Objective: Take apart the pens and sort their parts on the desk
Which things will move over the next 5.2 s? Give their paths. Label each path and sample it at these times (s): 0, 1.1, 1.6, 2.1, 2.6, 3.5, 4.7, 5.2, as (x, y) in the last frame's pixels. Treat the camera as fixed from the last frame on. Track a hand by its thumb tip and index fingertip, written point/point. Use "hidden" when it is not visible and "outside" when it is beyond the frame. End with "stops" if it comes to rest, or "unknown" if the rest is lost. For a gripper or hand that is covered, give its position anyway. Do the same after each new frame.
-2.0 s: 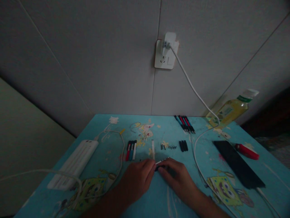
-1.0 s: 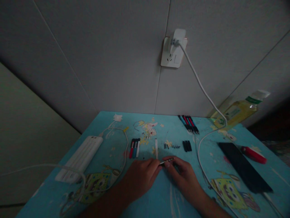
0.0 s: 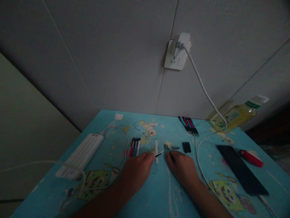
black pen grip section: hidden hidden (161, 162) (197, 149) (204, 145) (192, 149) stops
white pen refill: (159, 154) (160, 153) (163, 156) (159, 153) (160, 153) (159, 155) (157, 147) (159, 149)
left hand: (153, 158)/(152, 161) (153, 159)/(152, 162) (158, 161)/(158, 168) (154, 159)/(153, 166) (154, 159)/(153, 166) (154, 160)/(153, 165) (155, 162)/(157, 156) (156, 163)/(158, 156)
right hand: (168, 153)/(172, 161) (170, 151)/(171, 153) (164, 158)/(161, 161) (192, 148)/(191, 146) (202, 144)/(200, 139) (197, 150)/(195, 148) (162, 148)/(158, 140) (165, 163)/(160, 158)

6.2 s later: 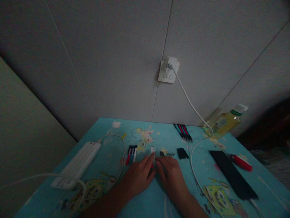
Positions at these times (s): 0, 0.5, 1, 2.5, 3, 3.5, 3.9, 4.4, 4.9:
red pen barrel: hidden (158, 163) (143, 156) (123, 157) (123, 154) (124, 156) (135, 155) (137, 157) (139, 152)
left hand: (153, 169)/(156, 153) (154, 166)/(161, 152) (140, 150)/(136, 146) (129, 143)/(128, 139) (128, 142)/(128, 139) (129, 146)/(128, 140) (137, 143)/(135, 141) (138, 144)/(137, 146) (131, 157)/(136, 148)
right hand: (159, 164)/(154, 160) (162, 158)/(158, 162) (149, 162)/(148, 157) (152, 145)/(150, 145) (151, 144)/(150, 138) (150, 145)/(148, 139) (137, 164)/(136, 156) (139, 159)/(136, 152) (140, 157)/(138, 151)

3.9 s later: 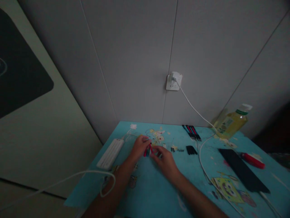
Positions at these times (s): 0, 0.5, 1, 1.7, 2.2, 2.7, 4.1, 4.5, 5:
blue pen barrel: (186, 130) (186, 130) (186, 130) (186, 130) (186, 130) (186, 130) (185, 129) (163, 147) (153, 157)
black pen grip section: (191, 136) (191, 136) (191, 136) (191, 136) (191, 136) (191, 136) hidden (175, 155) (174, 161)
left hand: (151, 140)/(149, 139) (153, 140)/(151, 143) (148, 151)/(151, 144) (149, 155)/(154, 150) (151, 156)/(154, 153) (165, 161)/(169, 161) (172, 169)/(172, 171) (175, 167)/(183, 163) (173, 165)/(177, 161)
right hand: (153, 154)/(151, 149) (154, 152)/(151, 147) (154, 152)/(153, 147) (154, 151)/(152, 152) (170, 166)/(167, 177) unknown

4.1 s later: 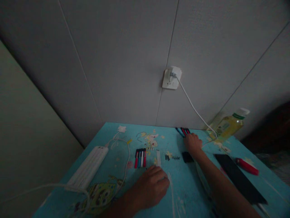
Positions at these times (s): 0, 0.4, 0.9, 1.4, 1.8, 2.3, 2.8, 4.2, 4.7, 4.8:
blue pen barrel: (180, 133) (157, 157) (145, 172) hidden hidden hidden hidden hidden hidden hidden
black pen grip section: hidden (170, 165) (169, 172) (167, 180) (167, 177) (167, 174) (169, 176) (168, 173) stops
left hand: (167, 186)/(167, 187) (172, 185)/(181, 179) (169, 183)/(174, 176) (167, 184)/(166, 183) (166, 181)/(166, 178) (163, 178)/(164, 176) (163, 180)/(165, 178) (161, 177)/(164, 174) stops
right hand: (187, 138)/(187, 138) (176, 164)/(172, 164) (170, 176)/(175, 188) (169, 175)/(171, 187) (171, 177)/(165, 178) (174, 174)/(170, 171) (179, 178)/(173, 176) (184, 160)/(181, 156) stops

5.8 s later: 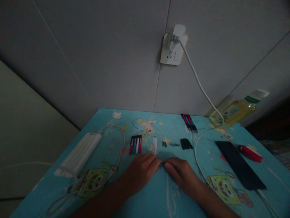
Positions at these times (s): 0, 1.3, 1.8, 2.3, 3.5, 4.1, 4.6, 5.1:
black pen grip section: (164, 165) (167, 164) (165, 160) (165, 159) (166, 160) (168, 157) (189, 135) (186, 133)
left hand: (161, 168)/(159, 166) (160, 167)/(157, 164) (157, 164)/(160, 159) (157, 163)/(160, 159) (157, 163)/(159, 160) (155, 161)/(159, 157) (151, 158)/(156, 154) (152, 160)/(157, 156)
right hand: (165, 165)/(164, 171) (165, 167)/(162, 162) (168, 163)/(163, 159) (169, 163)/(165, 159) (170, 163)/(167, 158) (173, 159)/(170, 155) (191, 138)/(189, 133) (188, 137)/(186, 135)

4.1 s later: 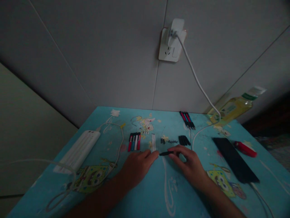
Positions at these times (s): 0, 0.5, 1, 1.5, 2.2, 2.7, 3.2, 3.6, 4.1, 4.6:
black pen grip section: (165, 153) (186, 131) (184, 130) (181, 131) stops
left hand: (153, 158)/(157, 154) (150, 155)/(154, 150) (150, 156)/(156, 153) (150, 157)/(155, 153) (146, 152)/(150, 148) stops
right hand: (171, 155)/(168, 151) (188, 135)/(187, 130) (186, 134)/(184, 132) (171, 147)/(166, 140) (171, 145)/(166, 140) (169, 144)/(165, 139) (169, 144)/(164, 140) (170, 143)/(167, 139) stops

